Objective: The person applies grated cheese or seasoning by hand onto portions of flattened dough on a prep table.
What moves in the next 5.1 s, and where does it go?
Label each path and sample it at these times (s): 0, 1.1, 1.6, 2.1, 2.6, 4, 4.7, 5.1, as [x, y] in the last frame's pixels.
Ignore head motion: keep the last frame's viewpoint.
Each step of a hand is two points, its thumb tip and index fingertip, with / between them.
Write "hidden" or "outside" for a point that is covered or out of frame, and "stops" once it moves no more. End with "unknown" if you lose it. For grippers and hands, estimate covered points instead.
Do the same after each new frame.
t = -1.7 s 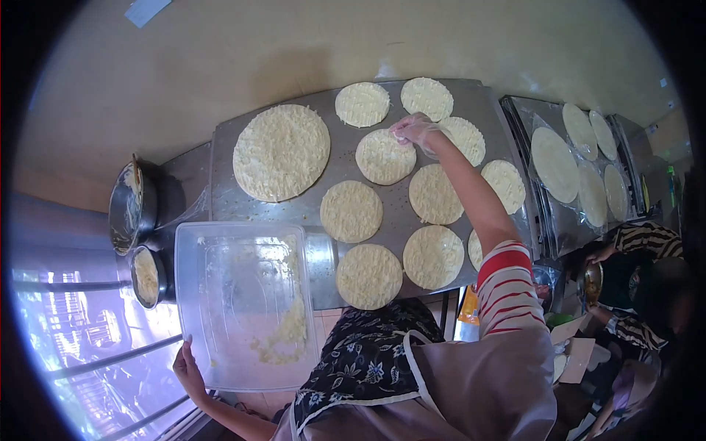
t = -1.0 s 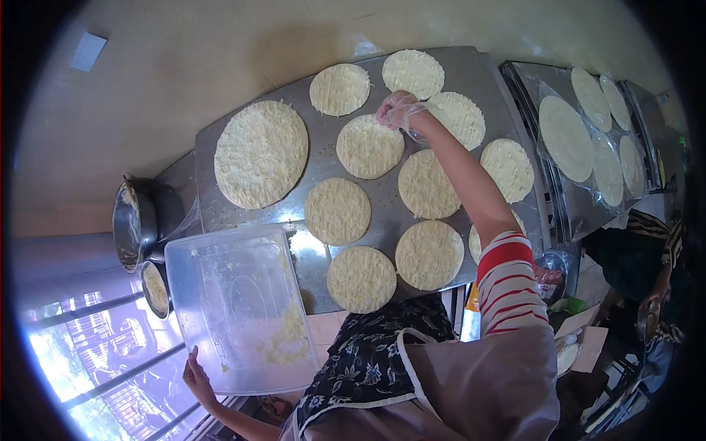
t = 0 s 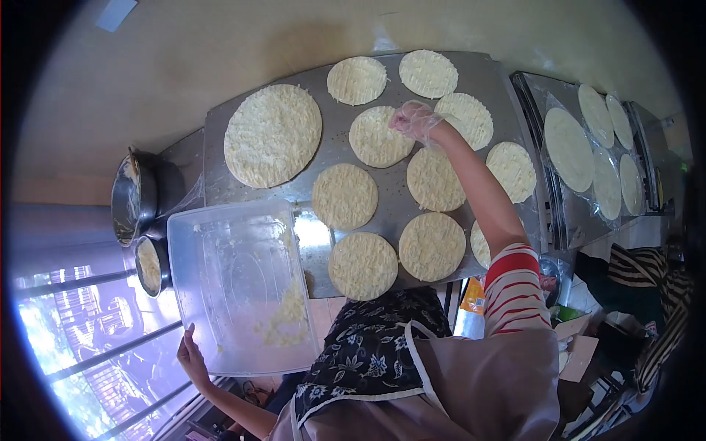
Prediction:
right hand: [399, 128]/[395, 123] [412, 133]/[408, 133] [408, 132]/[402, 133] [408, 129]/[403, 129] [410, 133]/[403, 137] [292, 228]/[288, 222] [285, 312]/[284, 306] [252, 320]/[254, 316]

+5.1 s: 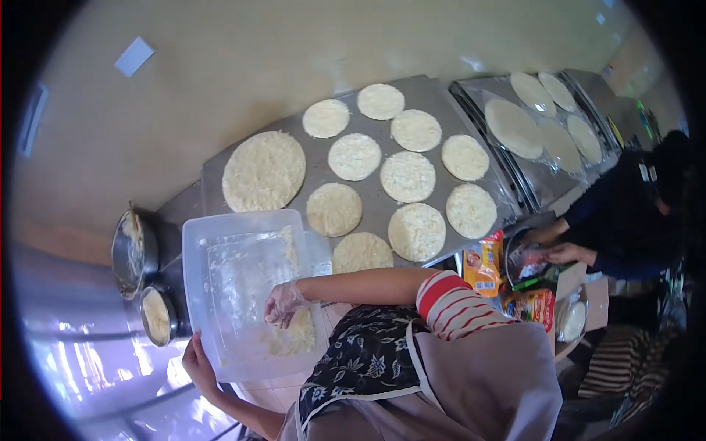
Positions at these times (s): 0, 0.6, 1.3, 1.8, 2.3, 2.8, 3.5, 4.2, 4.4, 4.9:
clear plastic tub of grated cheese: [252, 295] [248, 302] [251, 304] [251, 303] [251, 303] [252, 303] [252, 302] [251, 302] [251, 302] [238, 304]
left hand: [194, 337]/[198, 335] [198, 348]/[201, 343] [201, 351]/[203, 347] [202, 351]/[204, 347] [201, 351]/[204, 347] [203, 352]/[206, 348] [203, 351]/[207, 348] [202, 351]/[207, 348] [201, 351]/[206, 347] [190, 345]/[193, 344]
right hand: [269, 324]/[269, 323] [417, 157]/[411, 149] [451, 140]/[452, 142] [452, 150]/[450, 149] [471, 150]/[467, 147] [472, 150]/[471, 147] [471, 156]/[469, 152] [484, 150]/[481, 149] [485, 146]/[484, 143] [296, 270]/[296, 266]

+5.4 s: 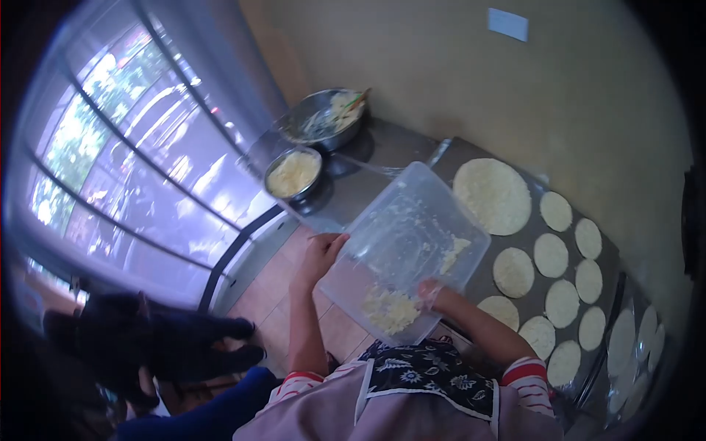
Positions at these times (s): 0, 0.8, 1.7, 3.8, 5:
clear plastic tub of grated cheese: [404, 251] [502, 290] [459, 261] [418, 265] [395, 262]
left hand: [346, 236]/[341, 240] [516, 263]/[501, 257] [482, 247]/[473, 249] [363, 235]/[363, 232] [338, 236]/[337, 242]
right hand: [417, 311]/[421, 297] [397, 301]/[396, 297] [412, 300]/[412, 295] [533, 291]/[520, 283] [604, 317]/[601, 317]

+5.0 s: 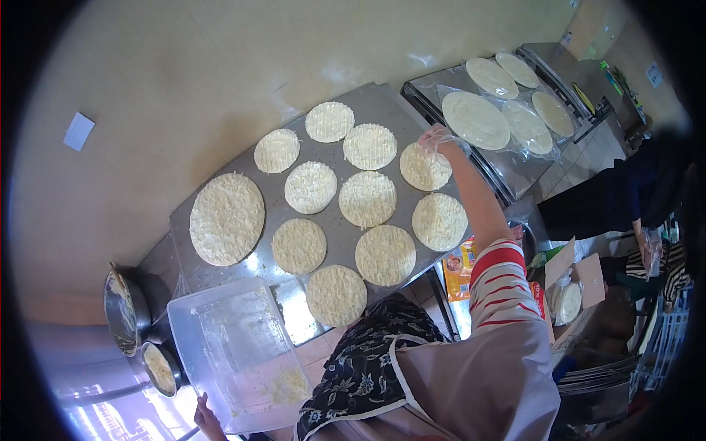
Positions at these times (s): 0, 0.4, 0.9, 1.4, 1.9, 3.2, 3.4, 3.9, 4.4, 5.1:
right hand: [423, 142]/[422, 145] [431, 164]/[425, 162] [440, 167]/[437, 165] [445, 158]/[444, 157] [437, 149]/[434, 146] [414, 151]/[412, 150] [406, 149]/[408, 148] [256, 310]/[257, 306] [279, 337]/[281, 334] [283, 399]/[275, 404]

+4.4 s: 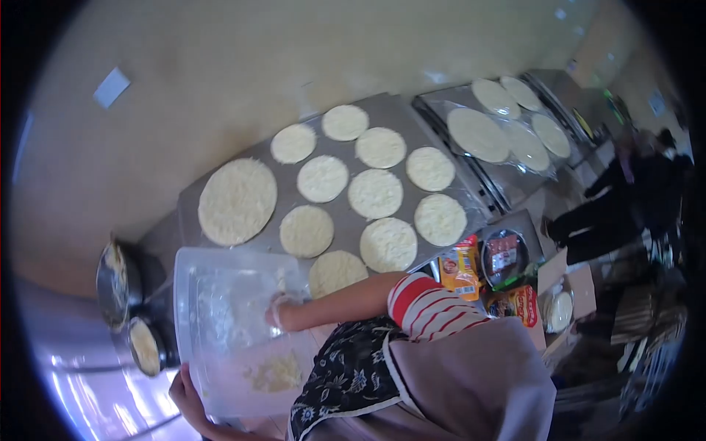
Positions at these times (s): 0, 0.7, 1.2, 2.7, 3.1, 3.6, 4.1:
right hand: [276, 320]/[279, 318] [274, 384]/[264, 389] [276, 363]/[278, 368] [362, 140]/[362, 139] [368, 151]/[369, 151] [381, 154]/[379, 153] [395, 147]/[395, 146]

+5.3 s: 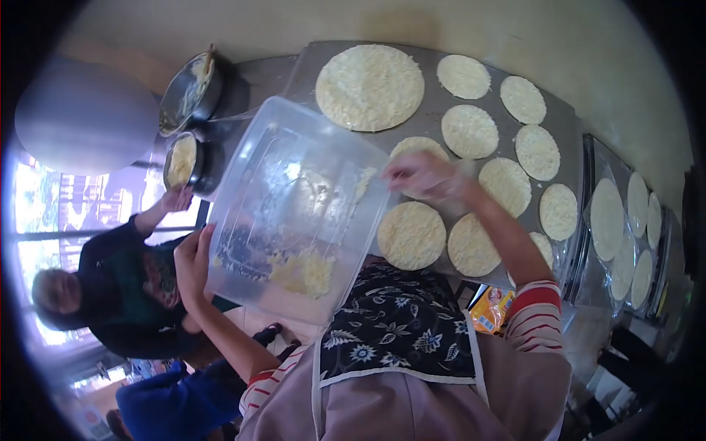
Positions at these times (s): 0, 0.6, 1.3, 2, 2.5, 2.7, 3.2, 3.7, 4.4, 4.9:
clear plastic tub of grated cheese: [297, 209] [283, 223] [307, 218] [306, 213] [304, 213] [304, 213] [305, 213] [303, 213] [302, 215] [302, 200]
left hand: [208, 229]/[208, 231] [212, 234]/[210, 237] [211, 233]/[213, 248] [211, 231]/[216, 244] [210, 231]/[217, 242] [210, 232]/[217, 239] [210, 233]/[218, 247] [209, 233]/[212, 233] [209, 233]/[211, 233] [214, 214]/[213, 217]
right hand: [397, 182]/[392, 175] [340, 251]/[337, 244] [322, 317]/[313, 313] [542, 143]/[539, 141] [541, 150]/[541, 148] [546, 153]/[545, 150] [547, 142]/[548, 140] [542, 131]/[540, 128] [546, 156]/[544, 153] [361, 194]/[353, 180]

